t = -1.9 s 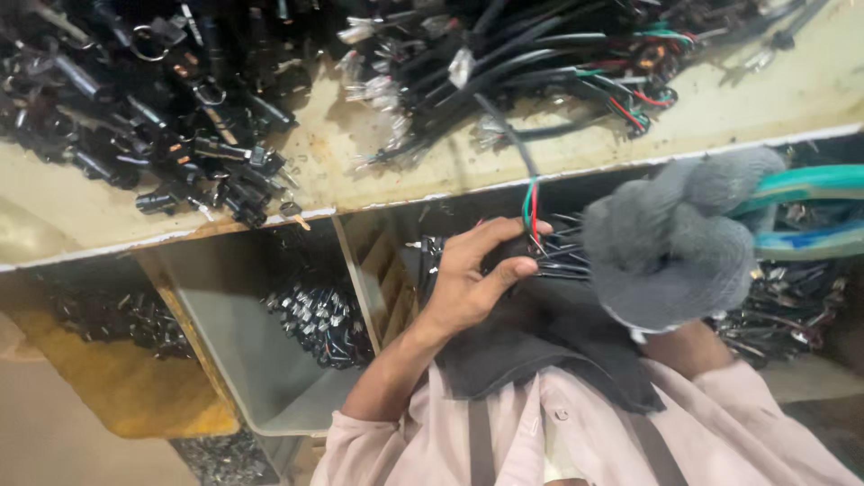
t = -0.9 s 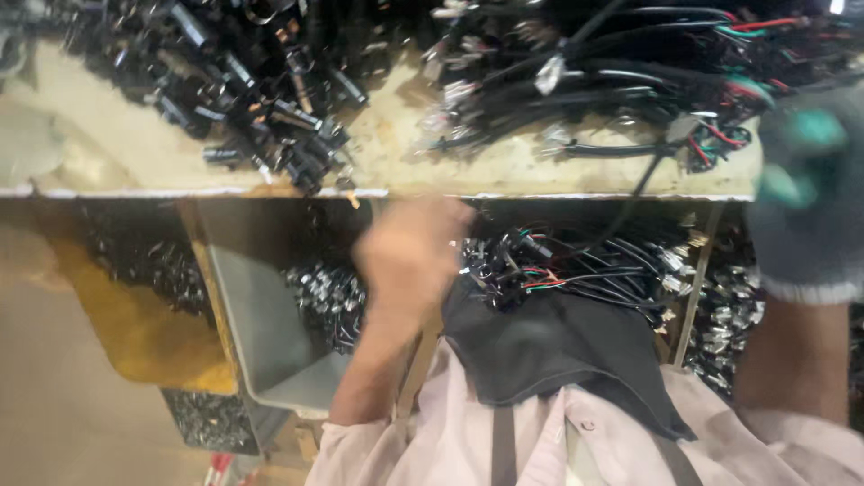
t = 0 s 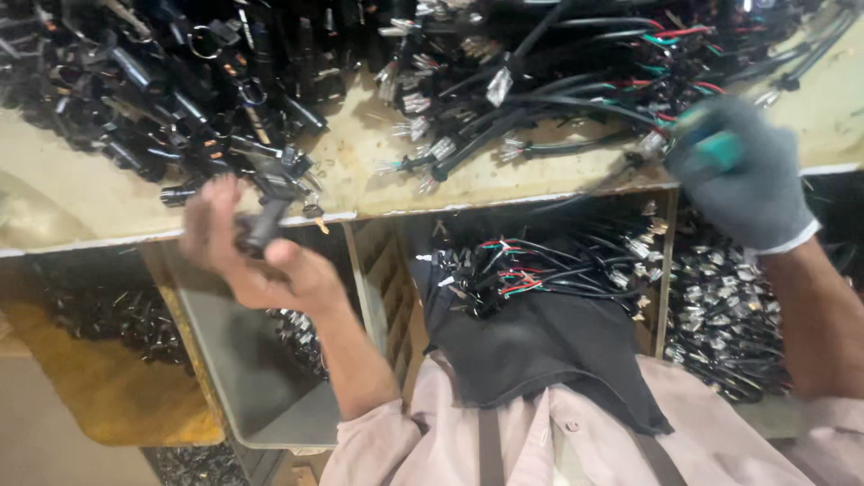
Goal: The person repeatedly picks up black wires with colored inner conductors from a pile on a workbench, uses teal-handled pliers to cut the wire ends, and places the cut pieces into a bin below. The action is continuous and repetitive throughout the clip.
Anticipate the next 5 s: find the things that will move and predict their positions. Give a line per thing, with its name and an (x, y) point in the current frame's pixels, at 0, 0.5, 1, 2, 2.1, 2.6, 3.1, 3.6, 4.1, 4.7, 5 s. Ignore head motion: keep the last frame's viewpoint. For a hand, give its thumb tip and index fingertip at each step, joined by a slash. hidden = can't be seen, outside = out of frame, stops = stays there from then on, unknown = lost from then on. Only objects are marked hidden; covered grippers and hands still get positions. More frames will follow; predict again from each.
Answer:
teal-handled pliers: (707, 140) (574, 305) (709, 180) (568, 183) (577, 163) (596, 155) (614, 154) (556, 308) (740, 234) (592, 217) (573, 174)
black cable with colored wires: (594, 189) (550, 160) (539, 163) (580, 274) (580, 274) (580, 274) (580, 274) hidden hidden hidden hidden
black key switch barrel: (266, 223) (531, 268) (541, 278) (489, 289) (489, 289) (489, 289) (489, 289) hidden hidden hidden hidden
black cable with colored wires: hidden hidden hidden (492, 167) (500, 151) (503, 140) (519, 139) (454, 220) (464, 230) hidden hidden
black key switch barrel: hidden hidden hidden hidden (390, 83) (392, 121) (395, 171) (512, 254) (525, 277) hidden hidden
left hand: (279, 253)/(224, 202) (551, 277)/(561, 232) (558, 293)/(558, 245) (411, 110)/(383, 51) (404, 109)/(374, 55) (409, 104)/(388, 76) (382, 154)/(375, 134) (537, 250)/(552, 235) (551, 281)/(558, 258) (373, 140)/(372, 115) (366, 91)/(363, 84)
right hand: (673, 168)/(691, 152) (564, 283)/(570, 270) (622, 219)/(622, 205) (594, 189)/(594, 164) (587, 177)/(590, 141) (580, 170)/(605, 130) (599, 158)/(623, 125) (556, 287)/(541, 262) (670, 265)/(669, 257) (587, 198)/(600, 164) (593, 185)/(589, 151)

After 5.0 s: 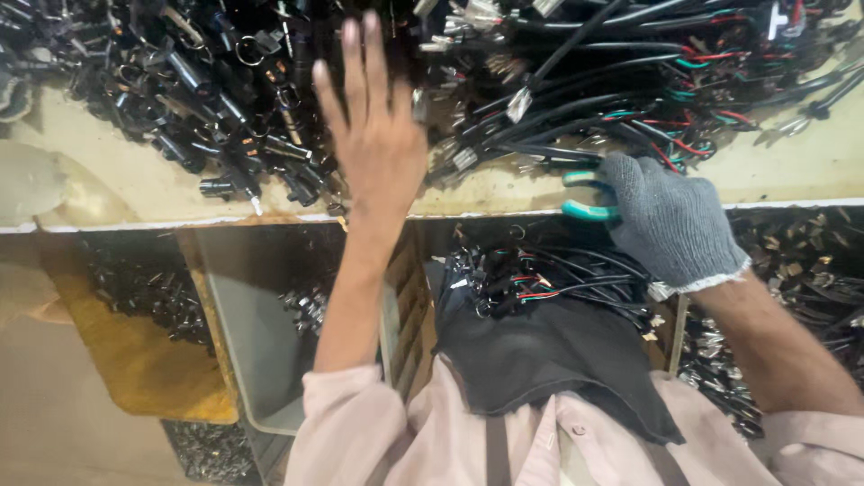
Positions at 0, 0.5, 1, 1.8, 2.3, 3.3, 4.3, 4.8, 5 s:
teal-handled pliers: (597, 194) (620, 187) (626, 187) (790, 292) (765, 284) (599, 148) (638, 316) (697, 269) (774, 278)
black cable with colored wires: (556, 153) (559, 150) (579, 163) (531, 187) (520, 195) (593, 305) hidden hidden hidden
black key switch barrel: hidden hidden (431, 176) (540, 278) (535, 286) (501, 300) hidden hidden hidden
black cable with colored wires: hidden hidden hidden hidden hidden hidden (495, 188) (448, 237) (483, 247)
black key switch barrel: hidden hidden hidden hidden hidden hidden (541, 262) (532, 271) (536, 289)
left hand: (399, 103)/(396, 97) (404, 113)/(390, 93) (455, 204)/(434, 171) (569, 296)/(569, 261) (561, 299)/(557, 267) (493, 335)/(504, 318) (554, 273)/(571, 243) (560, 279)/(565, 259) (562, 300)/(568, 267)
right hand: (616, 207)/(614, 173) (601, 200)/(622, 157) (610, 200)/(638, 156) (653, 292)/(669, 271) (652, 266)/(655, 252) (625, 127)/(635, 124) (598, 266)/(584, 252) (604, 277)/(616, 265) (693, 282)/(686, 258)

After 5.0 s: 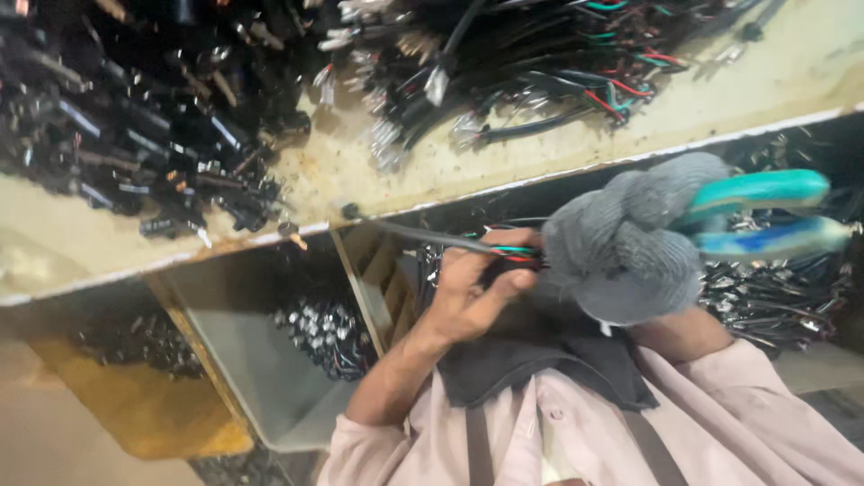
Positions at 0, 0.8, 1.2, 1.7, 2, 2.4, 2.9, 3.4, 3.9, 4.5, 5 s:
teal-handled pliers: (722, 219) (620, 123) (645, 184) (640, 101) (573, 281) (809, 203) (735, 148) (516, 150) (580, 145) (612, 246) (741, 196)
black cable with colored wires: hidden hidden hidden (551, 83) (534, 137) (531, 137) (508, 148) (720, 279) hidden hidden hidden
black key switch barrel: hidden hidden (438, 221) (522, 221) (524, 228) (524, 232) (514, 250) (492, 272) (474, 289) hidden hidden
black cable with colored wires: hidden hidden hidden hidden hidden hidden hidden hidden (527, 114) (528, 125) (498, 158)
left hand: (527, 276)/(528, 241) (284, 118)/(294, 109) (435, 231)/(458, 182) (538, 229)/(550, 209) (544, 222)/(556, 201) (549, 234)/(550, 205) (530, 257)/(551, 232) (628, 374)/(671, 320) (279, 108)/(272, 80) (510, 233)/(527, 207) (529, 251)/(537, 221)
right hand: (645, 237)/(635, 213) (613, 134)/(646, 111) (591, 181)/(625, 134) (622, 123)/(629, 92) (577, 262)/(548, 237) (651, 224)/(652, 181) (622, 193)/(605, 155) (490, 172)/(490, 124) (597, 154)/(594, 119) (572, 220)/(558, 190) (614, 203)/(611, 191)

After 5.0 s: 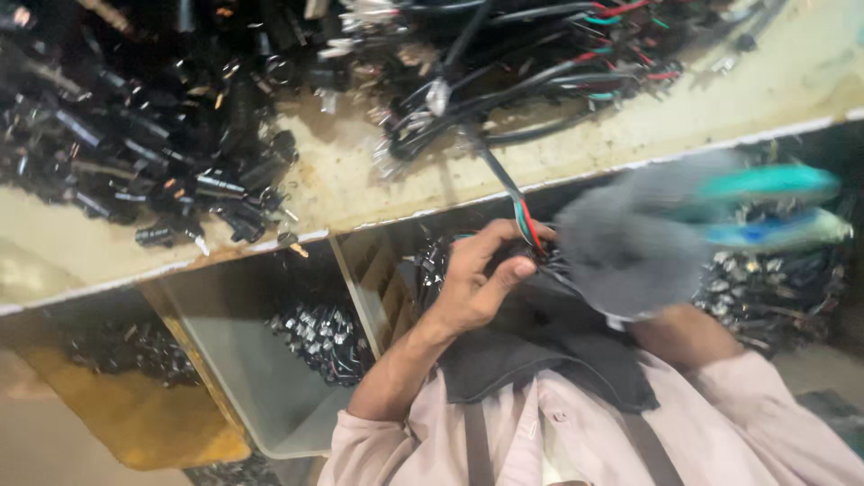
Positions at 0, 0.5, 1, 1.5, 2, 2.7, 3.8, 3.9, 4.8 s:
teal-handled pliers: (736, 209) (678, 170) (610, 113) (570, 192) (568, 153) (524, 292) (617, 101) (615, 132) (719, 131)
black cable with colored wires: (497, 169) (494, 170) (563, 265) hidden hidden hidden hidden hidden hidden
black cable with colored wires: hidden hidden hidden (465, 145) (451, 165) (399, 217) hidden hidden hidden
black key switch barrel: hidden hidden hidden (300, 60) (506, 247) (485, 255) hidden hidden hidden
left hand: (528, 261)/(536, 231) (520, 264)/(517, 242) (486, 277)/(498, 223) (314, 86)/(316, 44) (508, 253)/(530, 217) (515, 249)/(521, 246) (467, 268)/(465, 222) (353, 116)/(339, 87) (557, 272)/(544, 233)
right hand: (613, 214)/(609, 203) (573, 206)/(578, 184) (560, 99)/(572, 51) (557, 190)/(569, 167) (557, 171)/(556, 133) (524, 284)/(518, 255) (610, 116)/(630, 89) (600, 133)/(622, 109) (625, 151)/(641, 129)

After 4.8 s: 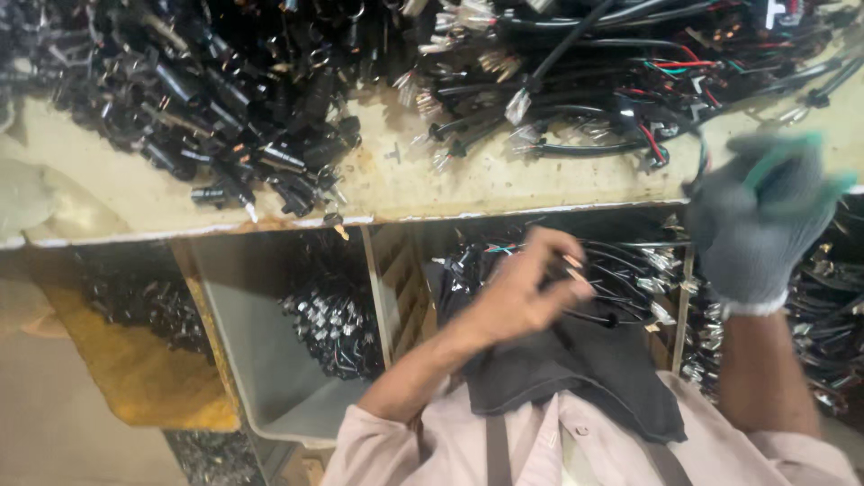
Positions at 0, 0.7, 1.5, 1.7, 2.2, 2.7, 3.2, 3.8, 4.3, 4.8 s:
teal-handled pliers: (783, 182) (581, 319) (620, 311) (732, 256) (618, 94) (629, 170) (681, 244) (786, 298) (631, 118) (629, 195)
black cable with colored wires: (682, 121) (574, 167) (572, 172) (566, 183) hidden hidden hidden hidden hidden hidden
black cable with colored wires: hidden hidden hidden hidden hidden (584, 122) (551, 182) (506, 195) hidden hidden
black key switch barrel: hidden hidden hidden hidden hidden hidden (550, 256) (558, 285) hidden hidden
left hand: (597, 295)/(589, 255) (557, 271)/(567, 252) (567, 275)/(580, 266) (557, 280)/(575, 270) (574, 331)/(630, 284) (320, 80)/(297, 74) (562, 267)/(587, 232) (572, 285)/(574, 250) (485, 243)/(498, 226) (324, 161)/(323, 145)
right hand: (682, 188)/(702, 169) (567, 295)/(560, 279) (580, 295)/(585, 289) (616, 278)/(637, 269) (588, 89)/(602, 68) (646, 178)/(656, 146) (645, 210)/(649, 218) (641, 271)/(654, 243) (655, 112)/(646, 88) (646, 197)/(646, 162)

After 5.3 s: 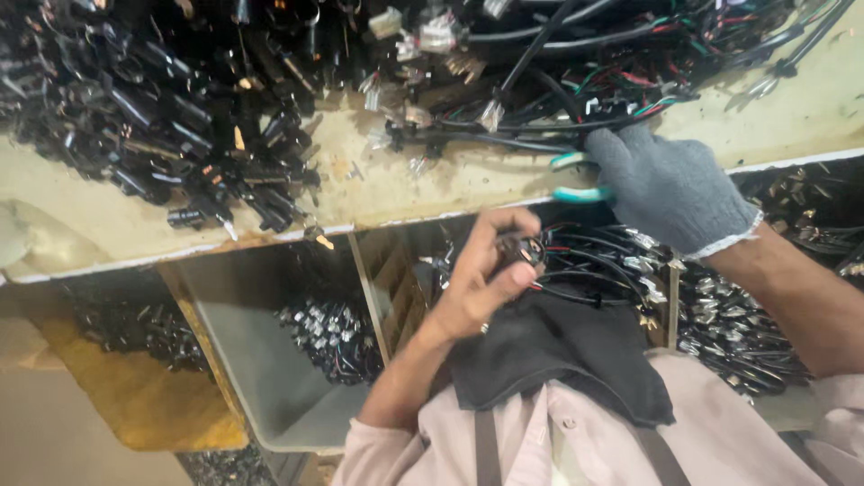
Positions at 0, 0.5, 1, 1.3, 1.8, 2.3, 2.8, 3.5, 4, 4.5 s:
teal-handled pliers: (583, 177) (591, 263) (726, 149) (575, 177) (673, 104) (553, 298) (607, 207) (733, 185) (527, 50) (584, 180)
black cable with colored wires: (513, 142) (489, 144) (568, 220) hidden hidden hidden hidden hidden hidden hidden
black cable with colored wires: hidden hidden hidden (551, 113) (527, 110) (520, 157) (527, 156) (524, 168) (560, 259) hidden
black key switch barrel: hidden hidden hidden hidden (360, 215) (513, 245) (536, 247) (526, 267) hidden hidden
left hand: (522, 264)/(533, 220) (535, 260)/(538, 234) (589, 320)/(603, 269) (392, 240)/(393, 221) (417, 230)/(363, 180) (522, 243)/(539, 230) (541, 251)/(542, 224) (547, 275)/(546, 246) (575, 335)/(620, 270) (305, 151)/(273, 128)
right hand: (609, 168)/(605, 146) (564, 275)/(562, 252) (602, 159)/(628, 114) (583, 184)/(578, 160) (598, 144)/(614, 150) (555, 268)/(549, 259) (567, 237)/(568, 227) (574, 221)/(577, 185) (559, 62)/(554, 38) (602, 173)/(597, 149)

